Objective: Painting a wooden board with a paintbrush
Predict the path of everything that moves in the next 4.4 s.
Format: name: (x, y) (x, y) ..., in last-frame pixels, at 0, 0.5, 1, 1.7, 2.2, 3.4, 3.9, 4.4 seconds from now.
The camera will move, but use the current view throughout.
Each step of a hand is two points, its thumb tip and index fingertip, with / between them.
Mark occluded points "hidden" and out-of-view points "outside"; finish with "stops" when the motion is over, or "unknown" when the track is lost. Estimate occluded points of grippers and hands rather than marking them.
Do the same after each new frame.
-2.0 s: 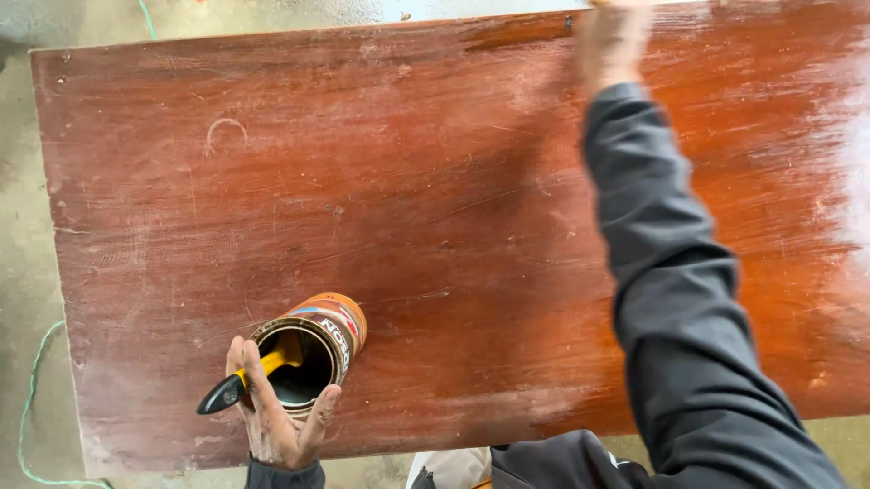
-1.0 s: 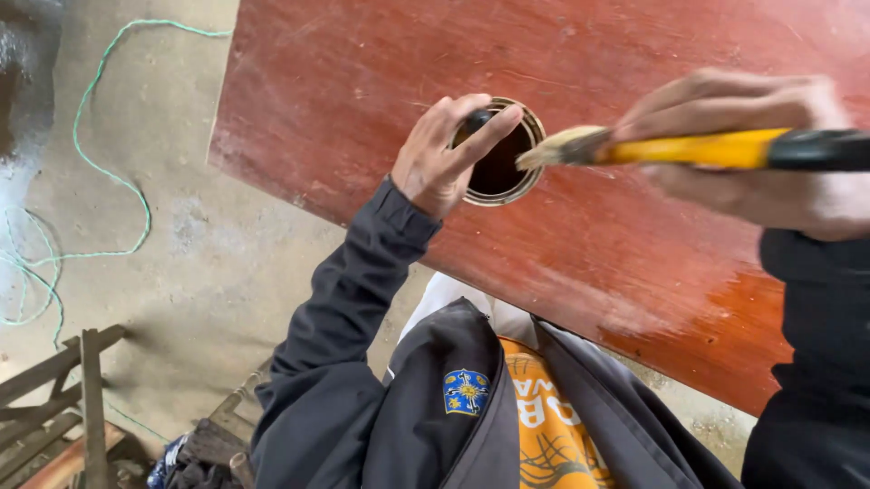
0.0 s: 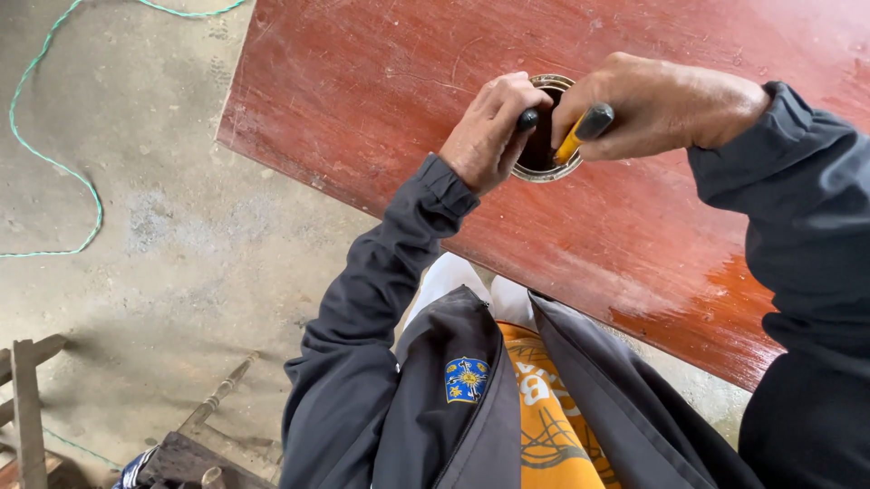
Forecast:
orange varnish can: (544, 129) (547, 129) (558, 132) (556, 138) (519, 92) (377, 12) outside outside
yellow and black paintbrush: (576, 139) (605, 137) (606, 79) (846, 167) outside outside outside outside
yellow and black paintbrush: (527, 120) (529, 119) (535, 116) (523, 112) (481, 70) (318, 1) outside outside
left hand: (532, 125)/(547, 102) (526, 119)/(539, 112) (534, 119)/(549, 108) (530, 116)/(552, 69) (493, 68)/(495, 32) outside outside outside
right hand: (587, 143)/(557, 154) (607, 154)/(578, 139) (592, 108)/(610, 104) (847, 150)/(850, 148) outside outside outside outside

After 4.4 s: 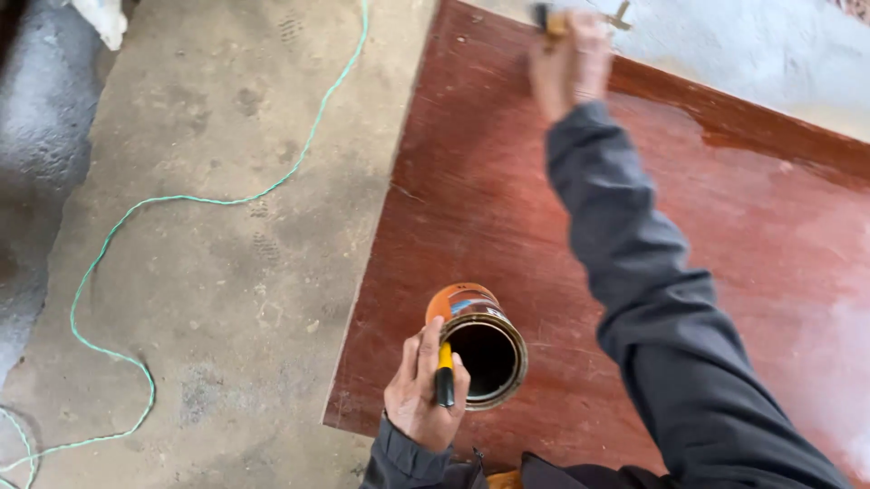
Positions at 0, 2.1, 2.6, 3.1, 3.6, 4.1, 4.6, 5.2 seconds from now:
orange varnish can: (476, 346) hidden hidden (429, 334) (423, 354) (375, 347) stops
yellow and black paintbrush: (551, 24) outside (840, 182) outside (607, 108) (825, 155) (408, 31) (617, 90)
yellow and black paintbrush: (444, 367) hidden hidden (387, 354) (377, 370) (328, 369) stops
right hand: (561, 30)/(578, 27) outside (831, 191)/(841, 174) outside (595, 123)/(617, 91) (808, 148)/(822, 155) (397, 42)/(409, 24) (624, 95)/(628, 81)

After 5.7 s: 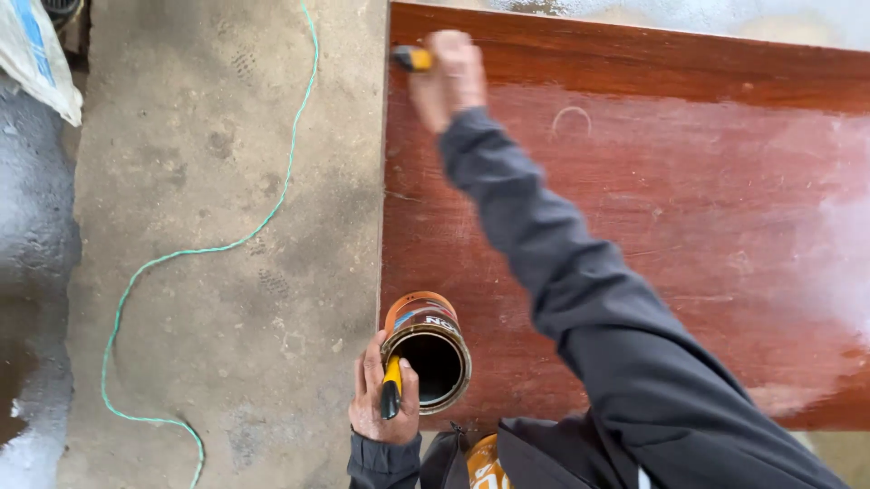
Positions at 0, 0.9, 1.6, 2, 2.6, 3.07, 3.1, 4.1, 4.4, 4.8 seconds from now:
orange varnish can: (426, 353) (423, 357) (429, 354) (432, 362) (445, 358) (562, 322) (569, 321) (584, 293) (603, 299) (613, 300)
yellow and black paintbrush: (420, 58) (543, 93) (440, 78) (519, 87) (629, 110) (749, 115) (777, 116) (613, 329) (667, 340) (755, 370)
yellow and black paintbrush: (393, 380) (392, 375) (394, 376) (394, 385) (406, 382) (529, 335) (538, 331) (602, 300) (613, 305) (620, 303)
left hand: (404, 363)/(382, 334) (403, 360)/(383, 331) (406, 359)/(386, 331) (405, 366)/(386, 339) (417, 364)/(400, 339) (537, 322)/(523, 295) (545, 321)/(531, 292) (575, 303)/(586, 263) (593, 307)/(600, 266) (601, 304)/(610, 265)
right hand: (436, 55)/(449, 60) (544, 85)/(545, 79) (445, 68)/(444, 61) (522, 75)/(527, 70) (628, 107)/(636, 104) (761, 103)/(759, 99) (777, 103)/(784, 99) (619, 310)/(622, 307) (680, 333)/(672, 338) (747, 371)/(741, 374)

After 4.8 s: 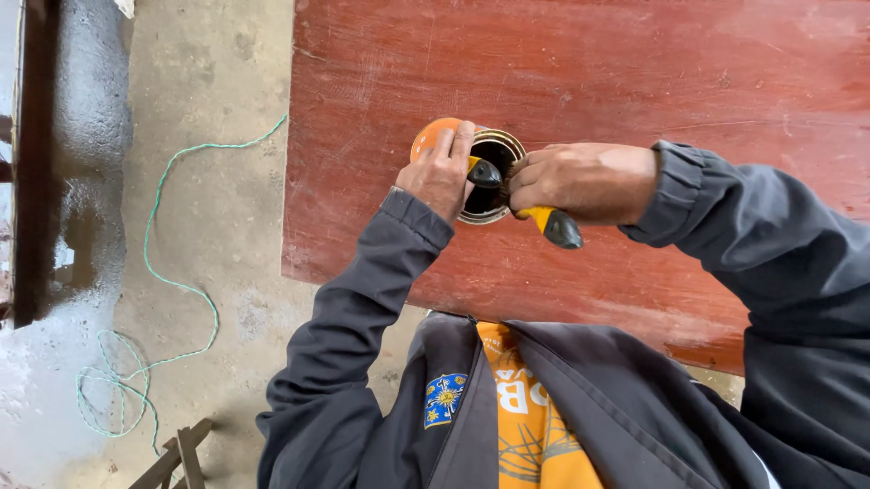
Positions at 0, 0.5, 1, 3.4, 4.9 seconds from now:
orange varnish can: (473, 167) (448, 168) (442, 171) (409, 171) (316, 196)
yellow and black paintbrush: (538, 215) (679, 17) outside (850, 38) (495, 20)
yellow and black paintbrush: (480, 171) (413, 159) (397, 172) (360, 168) (273, 207)
left hand: (465, 173)/(465, 124) (423, 158)/(419, 124) (413, 164)/(405, 138) (382, 166)/(366, 141) (288, 196)/(266, 175)
right hand: (528, 214)/(527, 219) (640, 21)/(646, 5) outside (838, 39)/(858, 15) (495, 24)/(502, 10)

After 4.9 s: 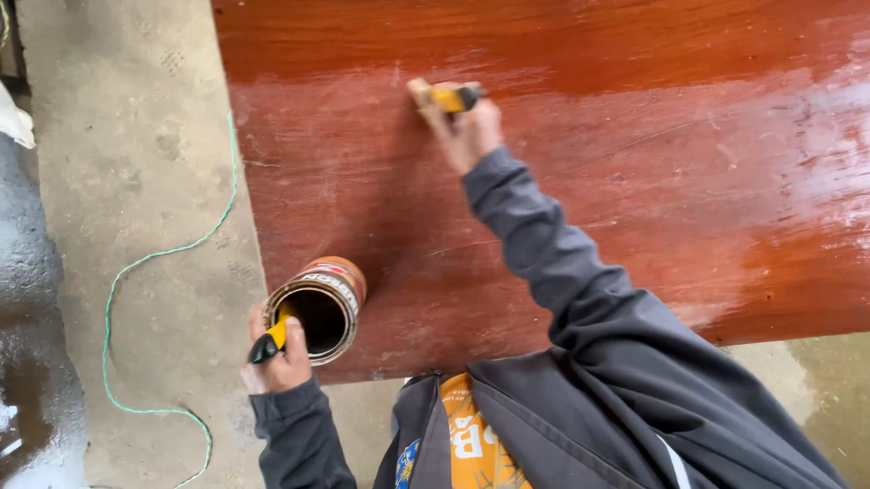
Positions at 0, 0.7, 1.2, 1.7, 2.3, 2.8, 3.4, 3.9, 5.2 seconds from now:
orange varnish can: (317, 310) (307, 319) (303, 320) (305, 316) (297, 324) (304, 320) (307, 320) (312, 319) (472, 296)
yellow and black paintbrush: (444, 98) (312, 99) (552, 52) (219, 75) (392, 106) (204, 128) (359, 124) (390, 128) (780, 85)
yellow and black paintbrush: (276, 336) (278, 339) (279, 340) (290, 336) (286, 339) (284, 338) (276, 338) (274, 336) (436, 320)
left hand: (288, 319)/(260, 305) (288, 326)/(266, 301) (286, 327)/(264, 302) (294, 328)/(269, 299) (289, 330)/(264, 302) (290, 326)/(269, 302) (287, 327)/(265, 303) (288, 327)/(268, 302) (449, 307)/(429, 286)
right hand: (445, 102)/(448, 88) (324, 93)/(329, 82) (536, 46)/(548, 44) (221, 70)/(212, 60) (374, 94)/(377, 91) (202, 123)/(210, 113) (364, 107)/(360, 105) (392, 118)/(407, 118) (767, 77)/(784, 70)

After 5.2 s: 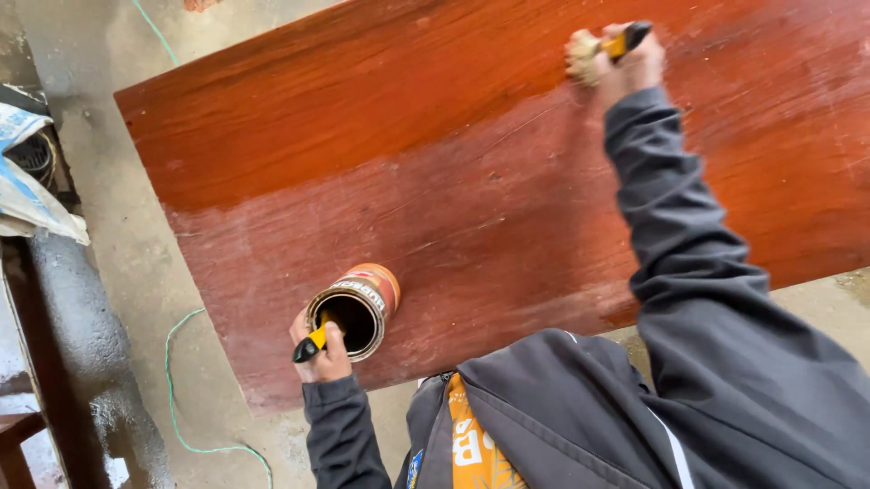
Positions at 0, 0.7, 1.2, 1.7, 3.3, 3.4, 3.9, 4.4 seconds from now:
orange varnish can: (353, 312) (357, 309) (353, 314) (368, 306) (230, 371) (228, 373) (219, 372) (227, 371)
yellow and black paintbrush: (609, 48) (527, 87) (616, 77) (494, 137) (449, 138) (361, 166) (171, 216) (270, 197)
yellow and black paintbrush: (317, 340) (315, 341) (309, 343) (337, 332) (208, 389) (210, 389) (216, 386) (225, 386)
left hand: (327, 326)/(308, 310) (330, 324)/(309, 310) (326, 324)/(305, 311) (347, 320)/(325, 303) (214, 379)/(195, 362) (214, 380)/(193, 363) (218, 385)/(198, 359) (230, 387)/(201, 357)
right hand: (594, 43)/(606, 33) (523, 80)/(520, 76) (621, 74)/(619, 54) (495, 117)/(508, 103) (442, 140)/(445, 134) (368, 175)/(359, 166) (161, 214)/(154, 211) (262, 189)/(257, 187)

